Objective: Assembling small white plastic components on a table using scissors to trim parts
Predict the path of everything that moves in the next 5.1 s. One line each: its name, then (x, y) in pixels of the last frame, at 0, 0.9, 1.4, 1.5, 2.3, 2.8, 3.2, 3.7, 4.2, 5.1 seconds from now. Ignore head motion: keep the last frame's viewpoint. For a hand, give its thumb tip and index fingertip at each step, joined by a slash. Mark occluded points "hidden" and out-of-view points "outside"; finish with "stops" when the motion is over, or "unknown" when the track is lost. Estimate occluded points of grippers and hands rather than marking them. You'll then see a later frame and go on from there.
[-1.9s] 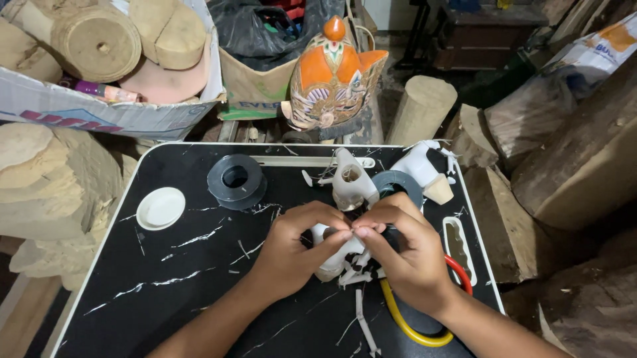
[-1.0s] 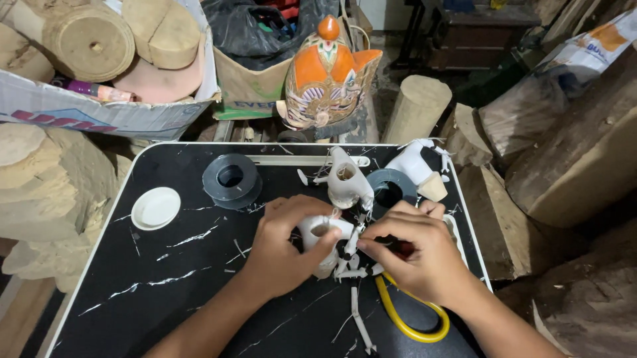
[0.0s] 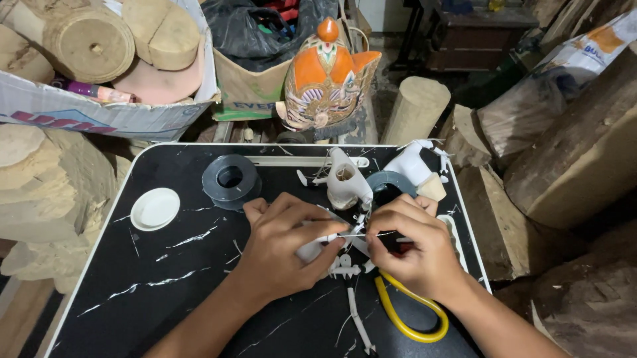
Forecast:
scissors with red and yellow handles: (396, 268) (396, 268) (393, 264) (393, 264) (418, 289) (416, 283) (426, 296) (436, 282) (415, 230) (427, 248)
white puppet torso with jointed arms: (318, 249) (319, 252) (309, 250) (309, 250) (309, 248) (311, 249) (302, 253) (294, 261) (294, 252) (292, 244)
white puppet torso with jointed arms: (346, 183) (346, 183) (346, 183) (346, 183) (346, 183) (345, 197) (340, 208) (320, 207) stops
left hand: (343, 240)/(347, 233) (343, 232)/(337, 238) (332, 228)/(330, 229) (330, 228)/(328, 230) (327, 224)/(325, 228) (330, 226)/(328, 231) (319, 227)/(318, 234) (313, 227)/(315, 235) (305, 217)/(310, 223) (299, 205)/(302, 209)
right hand: (368, 234)/(371, 239) (355, 237)/(354, 227) (386, 302)/(396, 256) (396, 305)/(401, 254) (471, 338)/(431, 292) (466, 320)/(433, 280) (463, 326)/(439, 296) (475, 309)/(443, 277) (441, 265)/(430, 231) (439, 289)/(445, 243)

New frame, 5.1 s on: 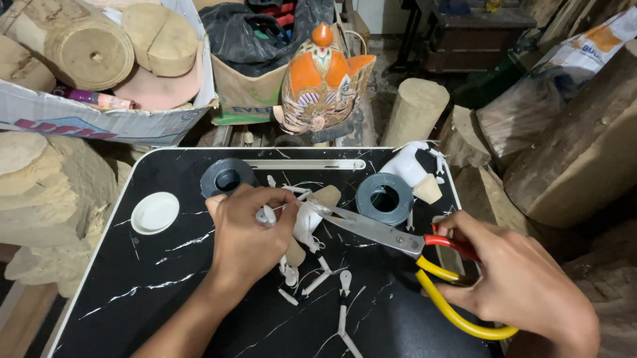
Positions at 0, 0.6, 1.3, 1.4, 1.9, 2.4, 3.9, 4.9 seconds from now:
scissors with red and yellow handles: (422, 248) (410, 242) (407, 245) (405, 245) (411, 254) (405, 272) (383, 279) (383, 279)
white puppet torso with jointed arms: (289, 245) (292, 247) (292, 248) (293, 248) (291, 263) (297, 261) (295, 254) (295, 254)
left hand: (295, 206)/(298, 210) (299, 208)/(302, 214) (299, 209)/(302, 212) (299, 207)/(302, 212) (309, 218)/(311, 225) (316, 221)/(321, 223) (303, 211)/(314, 202) (304, 210)/(307, 205)
right hand: (434, 288)/(440, 242) (422, 274)/(438, 233) (415, 274)/(432, 243) (416, 276)/(431, 248) (416, 277)/(428, 254) (414, 304)/(423, 269) (322, 190)/(314, 188) (315, 198)/(311, 196)

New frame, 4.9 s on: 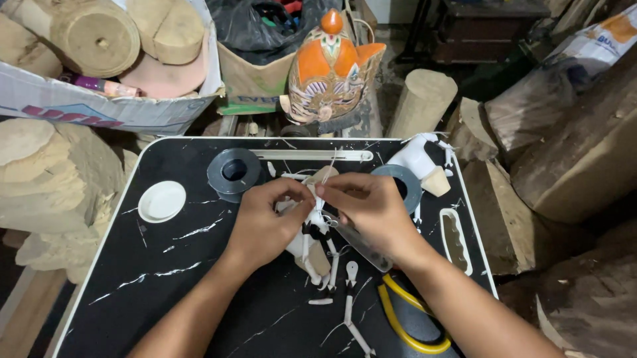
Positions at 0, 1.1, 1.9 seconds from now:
left hand: (312, 202)/(315, 197) (308, 200)/(307, 198) (305, 200)/(304, 204)
right hand: (324, 190)/(320, 188) (315, 198)/(311, 191) (317, 196)/(319, 201)

